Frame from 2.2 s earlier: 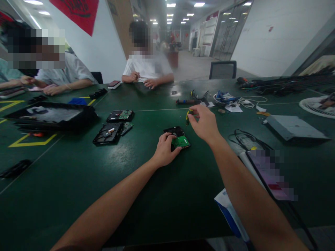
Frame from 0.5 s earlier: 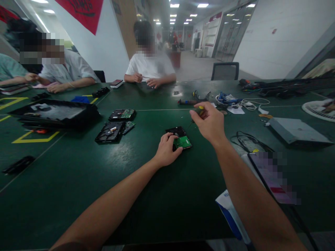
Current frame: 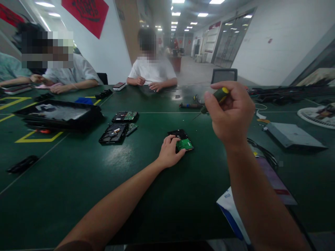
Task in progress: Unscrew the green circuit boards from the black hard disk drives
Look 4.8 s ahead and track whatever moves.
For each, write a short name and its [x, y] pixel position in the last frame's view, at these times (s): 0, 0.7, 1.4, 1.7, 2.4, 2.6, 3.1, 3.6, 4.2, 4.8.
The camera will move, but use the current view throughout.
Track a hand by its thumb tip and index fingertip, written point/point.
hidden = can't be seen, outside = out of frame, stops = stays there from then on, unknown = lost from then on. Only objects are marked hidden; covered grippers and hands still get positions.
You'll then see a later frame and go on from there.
yellow and black screwdriver: [213, 101] [202, 146] [230, 158] [242, 162] [199, 130] [201, 133] [206, 142] [203, 146] stops
black hard drive with green circuit board: [181, 142] [180, 142] [179, 144] [179, 145] [177, 150] [178, 150] [179, 151] [179, 149] [181, 150] [183, 153]
left hand: [185, 149]/[181, 140] [184, 147]/[179, 138] [182, 148]/[178, 141] [183, 152]/[179, 144] [178, 162]/[177, 148] [177, 159]/[173, 142] [177, 161]/[170, 141] [178, 157]/[169, 143] [186, 163]/[183, 138] [180, 149]/[184, 143]
right hand: [211, 93]/[212, 87] [200, 136]/[201, 137] [227, 148]/[229, 149] [239, 156]/[243, 161] [195, 131]/[198, 129] [198, 130]/[197, 130] [195, 134]/[195, 135] [193, 142]/[193, 142] stops

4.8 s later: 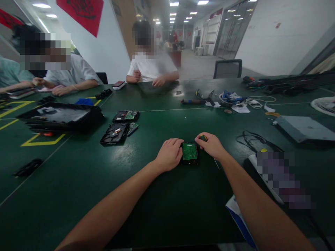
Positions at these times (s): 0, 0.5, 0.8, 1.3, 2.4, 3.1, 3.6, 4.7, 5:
yellow and black screwdriver: [208, 144] [202, 144] [202, 143] [201, 144] [216, 131] [214, 128] [209, 129] [205, 131] [205, 130]
right hand: [196, 139]/[196, 140] [194, 140]/[194, 142] [194, 140]/[194, 141] [193, 142]/[193, 143] [212, 127]/[212, 119] [210, 129]/[216, 114] [204, 130]/[215, 116] [201, 133]/[208, 118] [200, 133]/[208, 118]

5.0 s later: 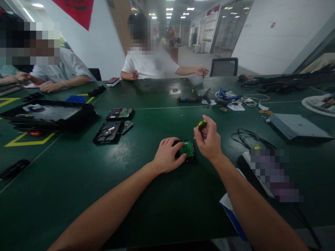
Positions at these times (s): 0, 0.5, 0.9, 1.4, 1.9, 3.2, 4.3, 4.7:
yellow and black screwdriver: [200, 128] [204, 127] [204, 126] [187, 132] [165, 124] [168, 120] stops
left hand: [185, 155]/[186, 144] [187, 157]/[185, 141] [183, 162]/[182, 137] [180, 142]/[185, 126] [167, 130]/[167, 110] [174, 123]/[171, 112] stops
right hand: [195, 131]/[203, 115] [199, 129]/[208, 114] [199, 128]/[209, 114] [183, 138]/[190, 124] [186, 136]/[186, 135] [182, 147]/[182, 141] stops

